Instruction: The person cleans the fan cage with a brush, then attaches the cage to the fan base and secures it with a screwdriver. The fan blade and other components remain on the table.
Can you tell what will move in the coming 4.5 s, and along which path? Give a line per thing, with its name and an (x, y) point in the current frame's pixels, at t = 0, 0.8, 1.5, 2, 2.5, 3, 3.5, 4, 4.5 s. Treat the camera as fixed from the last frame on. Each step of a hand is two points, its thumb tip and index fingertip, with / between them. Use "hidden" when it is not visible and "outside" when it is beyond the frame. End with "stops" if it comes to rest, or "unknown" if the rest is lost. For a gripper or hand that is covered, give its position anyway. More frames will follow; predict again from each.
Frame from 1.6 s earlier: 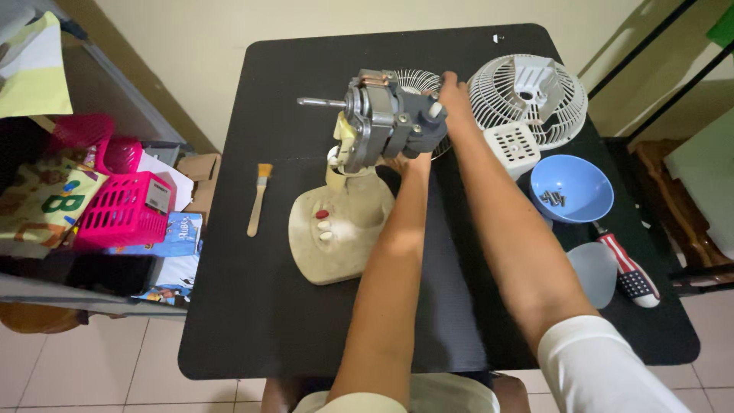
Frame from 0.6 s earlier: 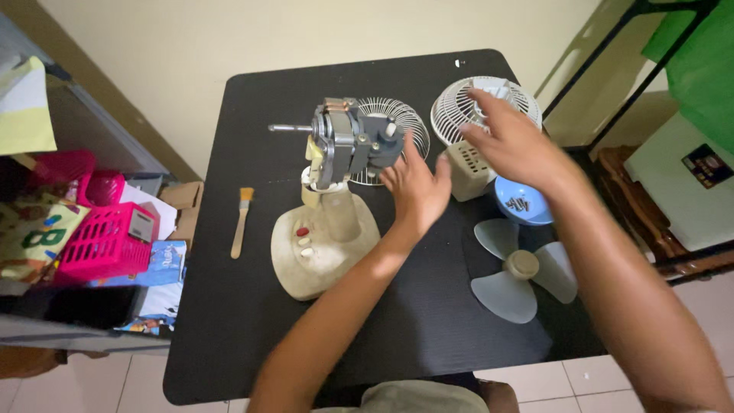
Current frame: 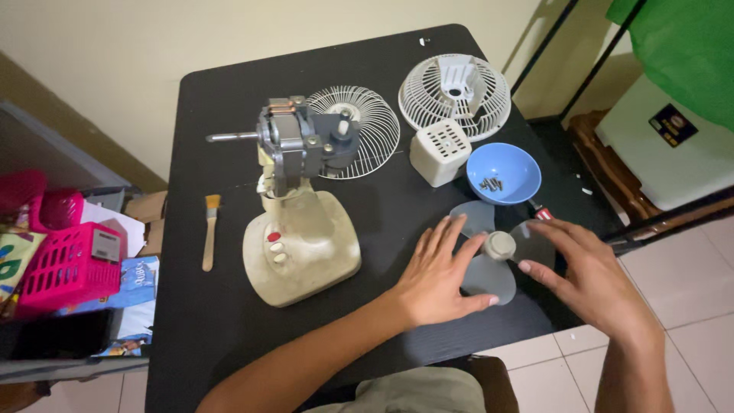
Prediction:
flag-patterned screwdriver: (542, 215) (542, 215) (542, 215) (542, 215) (542, 215) (554, 232) (556, 232) (611, 235) (551, 269)
small metal screw: hidden hidden hidden (461, 272) (443, 265) (545, 262) (545, 259) (546, 254) (504, 245)
left hand: (491, 303)/(482, 232) (482, 259)/(470, 211) (464, 254)/(457, 210) (450, 285)/(458, 263) (437, 271)/(437, 260) (537, 266)/(542, 254) (535, 260)/(541, 250) (538, 255)/(541, 250) (500, 251)/(501, 239)
right hand: (525, 269)/(535, 227) (517, 183)/(513, 173) (502, 179)/(511, 177) (472, 278)/(471, 273) (584, 247)/(584, 230) (572, 255)/(577, 233) (556, 262)/(565, 230) (627, 262)/(627, 240) (579, 318)/(544, 258)

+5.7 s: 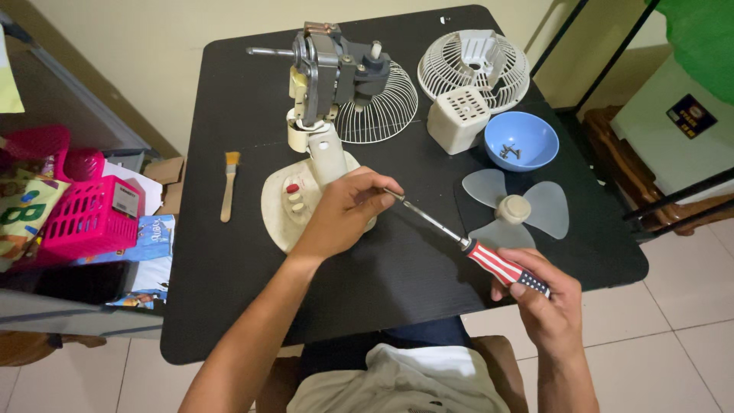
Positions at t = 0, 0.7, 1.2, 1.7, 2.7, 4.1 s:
flag-patterned screwdriver: (482, 255) (482, 279) (466, 293) (466, 299) (478, 302) (440, 310)
cream fan base with motor: (327, 158) (327, 158) (327, 158) (327, 158) (321, 144) (349, 174)
small metal screw: (393, 194) (395, 213) (409, 208) (414, 207) (424, 186) (384, 181)
left hand: (394, 198)/(402, 191) (394, 219)/(400, 213) (403, 218)/(416, 204) (411, 221)/(435, 173) (345, 165)/(308, 138) (368, 190)/(345, 175)
right hand: (516, 287)/(504, 254) (508, 305)/(502, 272) (478, 318)/(479, 280) (476, 320)/(476, 283) (484, 319)/(484, 282) (456, 313)/(459, 276)

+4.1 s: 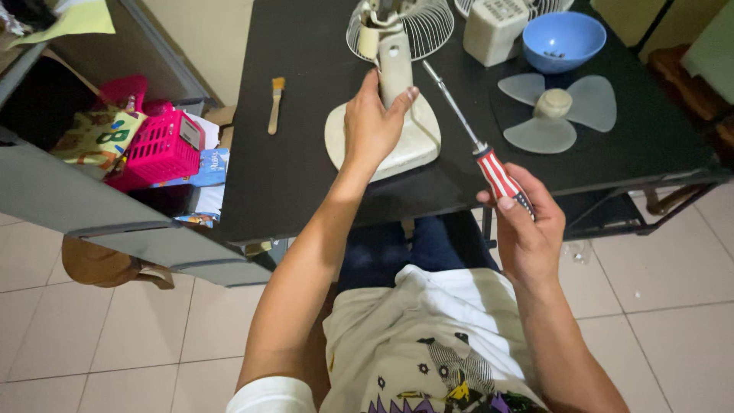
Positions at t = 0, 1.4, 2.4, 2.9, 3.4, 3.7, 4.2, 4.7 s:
flag-patterned screwdriver: (487, 162) (456, 142) (455, 141) (454, 133) (455, 123) stops
small metal screw: (430, 70) (402, 59) (403, 57) (401, 53) stops
left hand: (414, 90)/(391, 82) (394, 76)/(390, 61) (392, 58)/(395, 59) (389, 58)/(394, 54) (397, 59)/(396, 52) (396, 57)/(396, 49) (404, 66)/(384, 28) (401, 57)/(399, 32)
right hand: (503, 200)/(507, 168) (468, 180)/(475, 149) (464, 181)/(475, 151) (464, 178)/(478, 141) (466, 166)/(477, 131) (468, 162)/(479, 131) (471, 158)/(479, 132) (470, 167)/(474, 134)

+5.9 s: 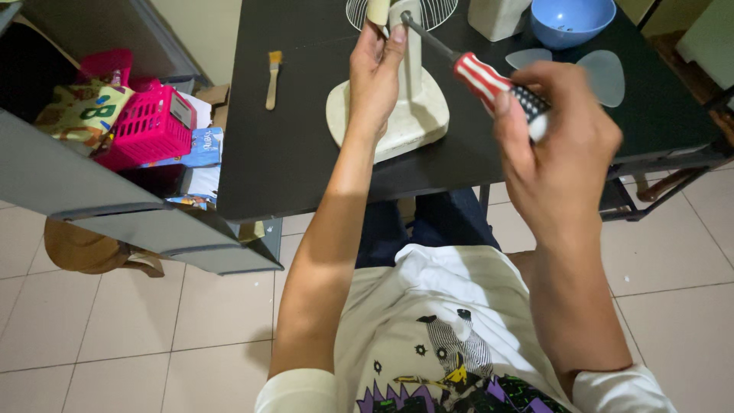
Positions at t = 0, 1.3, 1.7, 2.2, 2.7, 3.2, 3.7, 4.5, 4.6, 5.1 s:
flag-patterned screwdriver: (474, 71) (470, 70) (467, 70) (501, 41) (489, 68) (493, 78) (483, 81) (483, 74) (491, 77) (504, 75)
small metal screw: (406, 17) (407, 18) (405, 14) (417, 17) (417, 19) (424, 26) (428, 26) hidden hidden hidden
left hand: (402, 32)/(396, 6) (401, 35)/(396, 10) (402, 38)/(392, 8) (408, 41)/(398, 7) (405, 41)/outside (416, 45)/outside (403, 41)/outside (370, 11)/outside stops
right hand: (500, 94)/(520, 79) (490, 96)/(512, 79) (492, 114)/(520, 88) (557, 47)/(584, 29) (521, 106)/(552, 68) (522, 117)/(558, 88) (501, 131)/(537, 98) (503, 133)/(537, 88) (510, 129)/(549, 80) (526, 115)/(563, 77)

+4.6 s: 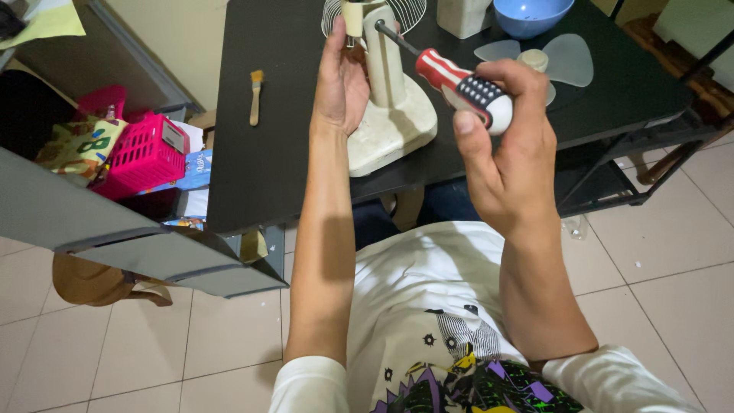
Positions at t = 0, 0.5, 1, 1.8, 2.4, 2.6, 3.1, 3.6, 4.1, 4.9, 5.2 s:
right hand: (461, 116)/(490, 67) (472, 101)/(501, 63) (481, 101)/(509, 65) (458, 127)/(482, 86) (468, 98)/(493, 73) (475, 93)/(505, 65) (452, 93)/(468, 76) (465, 94)/(484, 71) (461, 102)/(479, 73) (459, 112)/(480, 78) (460, 113)/(492, 70)

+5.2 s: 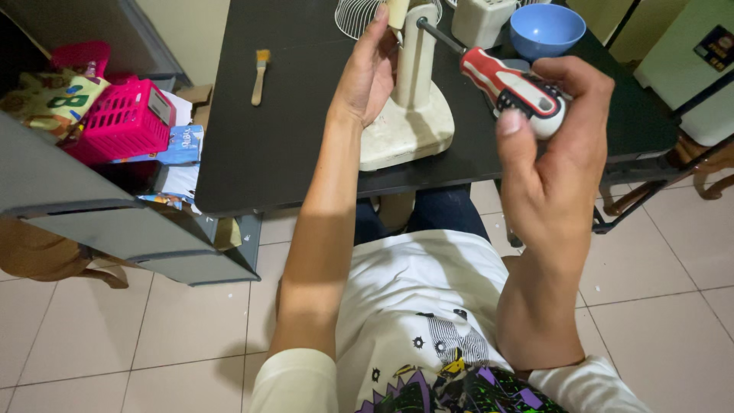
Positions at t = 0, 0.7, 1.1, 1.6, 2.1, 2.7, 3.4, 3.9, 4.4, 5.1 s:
right hand: (512, 116)/(548, 78) (517, 100)/(557, 65) (510, 111)/(543, 80) (503, 105)/(534, 82) (507, 105)/(545, 79) (504, 105)/(544, 77) (518, 97)/(562, 75) (518, 107)/(578, 55) (536, 87)/(570, 73) (519, 102)/(558, 77)

